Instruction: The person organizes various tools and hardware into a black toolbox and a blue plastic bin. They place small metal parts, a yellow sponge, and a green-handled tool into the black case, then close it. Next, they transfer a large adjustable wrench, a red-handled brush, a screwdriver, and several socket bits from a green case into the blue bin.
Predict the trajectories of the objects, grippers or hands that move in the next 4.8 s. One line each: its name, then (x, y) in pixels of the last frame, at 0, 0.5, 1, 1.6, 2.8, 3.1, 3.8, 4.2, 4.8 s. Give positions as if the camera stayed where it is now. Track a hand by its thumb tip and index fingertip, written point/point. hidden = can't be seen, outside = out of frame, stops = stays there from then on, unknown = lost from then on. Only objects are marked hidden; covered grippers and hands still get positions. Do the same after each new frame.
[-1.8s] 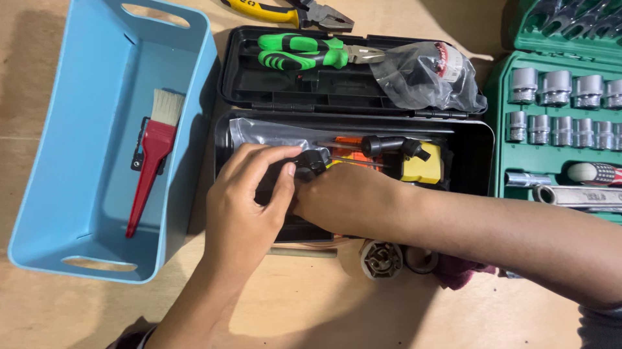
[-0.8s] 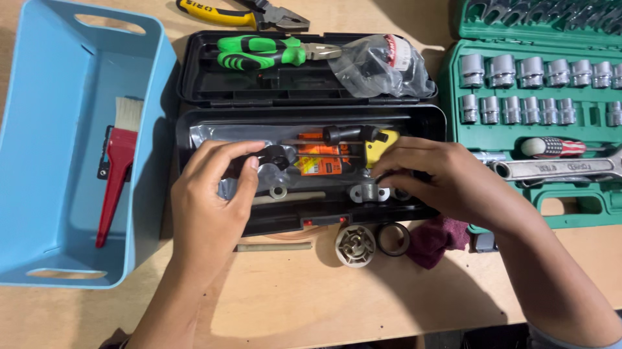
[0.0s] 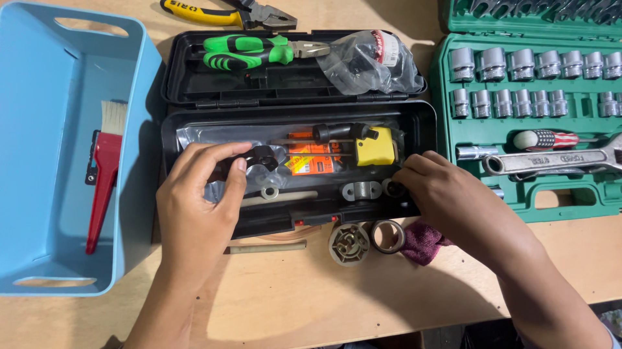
black plastic clamp: (260, 158) (257, 158) (258, 156) (257, 156) (246, 155) (248, 153) (257, 156) (253, 154) (247, 152)
left hand: (243, 160)/(244, 145) (241, 162)/(241, 145) (240, 160)/(241, 145) (240, 160)/(241, 145) (228, 158)/(228, 142) (230, 158)/(231, 142) (240, 158)/(241, 145) (233, 158)/(234, 142) (227, 155)/(228, 141)
right hand: (409, 220)/(394, 181) (408, 217)/(394, 183) (411, 199)/(405, 185) (415, 200)/(396, 171) (289, 190)/(273, 187) (340, 180)/(341, 168) (407, 195)/(406, 182) (390, 193)/(357, 169) (280, 186)/(254, 183)

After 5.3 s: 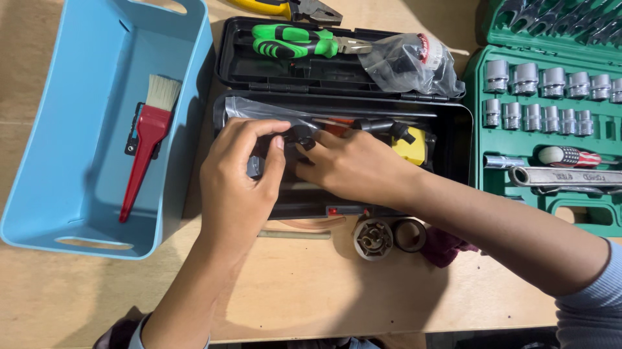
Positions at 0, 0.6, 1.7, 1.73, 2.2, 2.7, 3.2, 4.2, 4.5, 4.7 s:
black plastic clamp: (299, 136) (300, 136) (304, 143) (304, 143) (308, 148) (321, 174) (391, 162) (335, 181) stops
left hand: (280, 139)/(284, 125) (280, 137)/(284, 125) (287, 143)/(291, 130) (287, 143)/(291, 130) (291, 148)/(293, 133) (310, 167)/(304, 136) (302, 158)/(303, 137) (302, 167)/(306, 145) (296, 175)/(305, 142) (305, 172)/(308, 139)
right hand: (326, 170)/(307, 163) (318, 177)/(306, 170) (445, 206)/(432, 189) (445, 207)/(430, 189) (415, 196)/(405, 179) (329, 193)/(318, 152) (413, 186)/(404, 151) (365, 194)/(348, 168) (392, 192)/(370, 166) (427, 223)/(406, 201)

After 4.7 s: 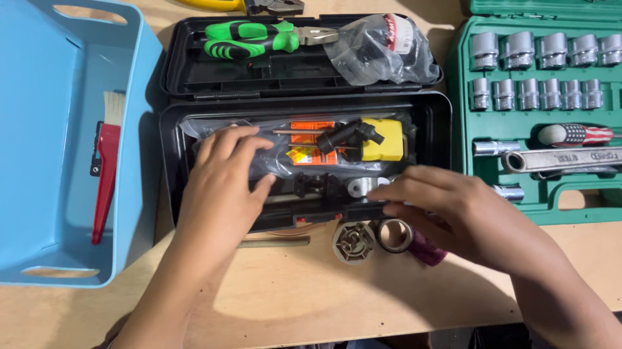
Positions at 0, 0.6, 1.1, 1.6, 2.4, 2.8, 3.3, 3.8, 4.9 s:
white round cap holding screws: (354, 242) (344, 249) (342, 245) (357, 266) (251, 147) (251, 140) (256, 139) (260, 138) (276, 144)
left hand: (272, 178)/(268, 145) (348, 282)/(335, 238) (354, 268)/(335, 224) (365, 295)/(353, 240) (266, 174)/(244, 121) (263, 166)/(237, 110) (266, 164)/(236, 116) (269, 164)/(244, 120) (360, 161)/(373, 143)
right hand: (404, 221)/(381, 199) (375, 275)/(367, 238) (369, 263)/(364, 233) (389, 268)/(398, 240) (368, 275)/(368, 261) (362, 274)/(363, 262) (370, 279)/(359, 263) (367, 276)/(354, 263) (365, 286)/(354, 272)

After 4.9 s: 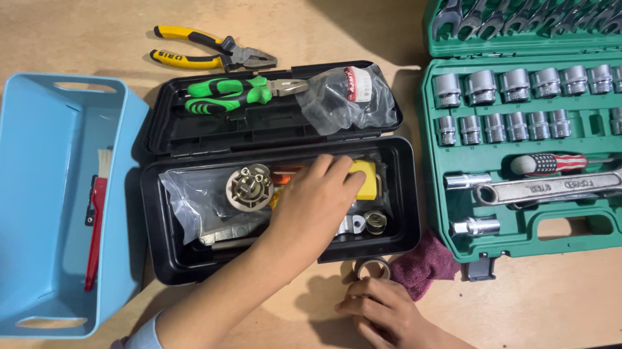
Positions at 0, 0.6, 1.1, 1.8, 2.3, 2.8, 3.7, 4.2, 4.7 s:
roll of tape: (372, 270) (372, 270) hidden hidden hidden hidden (386, 254) (381, 277) (359, 218)
black spark plug cap: hidden (332, 176) (323, 189) stops
black toolbox: (279, 173) (279, 173) (279, 173) (296, 170) (295, 171) (293, 167) (286, 177) stops
left hand: (341, 198)/(352, 181) (350, 206)/(343, 168) (296, 272)/(296, 250) (312, 267)/(314, 251) (310, 268)/(312, 250) (312, 264)/(312, 248) (314, 271)/(313, 251) (367, 321)/(359, 262) (361, 247)/(356, 200)
right hand: (357, 321)/(344, 307) (353, 303)/(343, 291) (334, 274)/(336, 249) (340, 275)/(340, 257) (354, 269)/(354, 261) (296, 207)/(288, 194) (390, 286)/(382, 266) (392, 310)/(380, 300) (398, 274)/(393, 270)

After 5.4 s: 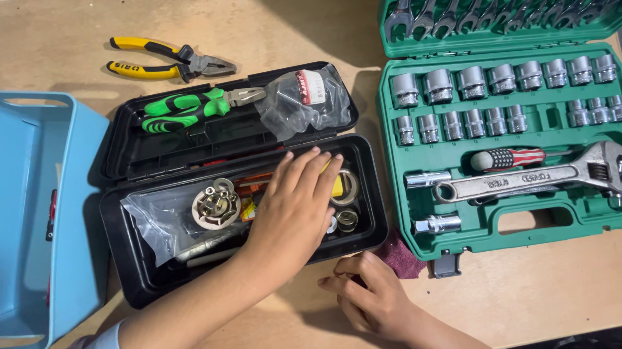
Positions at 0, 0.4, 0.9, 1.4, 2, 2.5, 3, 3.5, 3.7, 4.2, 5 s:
translucent pink tube piece: hidden hidden hidden hidden hidden hidden hidden hidden (267, 298) (293, 332) (173, 196)
left hand: (331, 210)/(335, 158) (339, 251)/(340, 227) (346, 283)/(342, 269) (333, 292)/(337, 270) (337, 299)/(342, 264) (301, 334)/(301, 301) (238, 310)/(234, 276) (242, 310)/(246, 279) (248, 316)/(254, 288) (270, 343)/(279, 318) (157, 215)/(174, 195)
right hand: (344, 287)/(325, 279) (360, 268)/(356, 257) (361, 278)/(359, 263) (356, 282)/(354, 270) (355, 281)/(354, 270) (354, 286)/(340, 288) (288, 323)/(262, 305) (282, 328)/(253, 317) (287, 326)/(258, 314) outside/(295, 317) (272, 249)/(272, 236)

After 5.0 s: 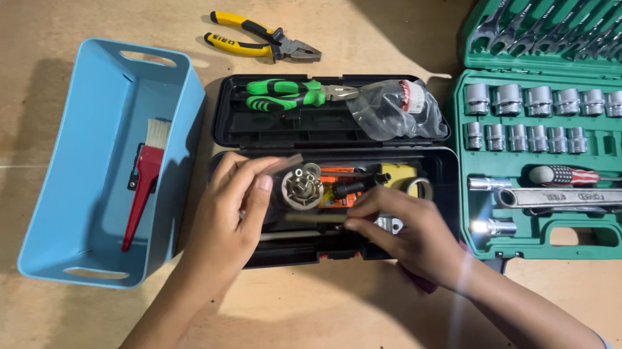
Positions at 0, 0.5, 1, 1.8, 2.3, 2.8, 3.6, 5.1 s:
olive tube piece: (317, 218) (286, 227) hidden hidden hidden hidden hidden (279, 209)
translucent pink tube piece: (279, 166) (281, 168) (288, 213) (295, 222) (303, 224) hidden hidden (274, 202)
left hand: (265, 180)/(277, 165) (273, 186)/(283, 162) (269, 223)/(281, 213) (275, 224)/(276, 219) (294, 229)/(289, 222) (313, 227)/(311, 216) (331, 216)/(327, 208) (253, 116)/(273, 93)
right hand: (353, 229)/(356, 217) (312, 239)/(304, 225) (348, 228)/(330, 216) (386, 227)/(374, 217) (383, 223)/(372, 211) (387, 224)/(376, 210) (389, 223)/(377, 209) (337, 104)/(326, 84)

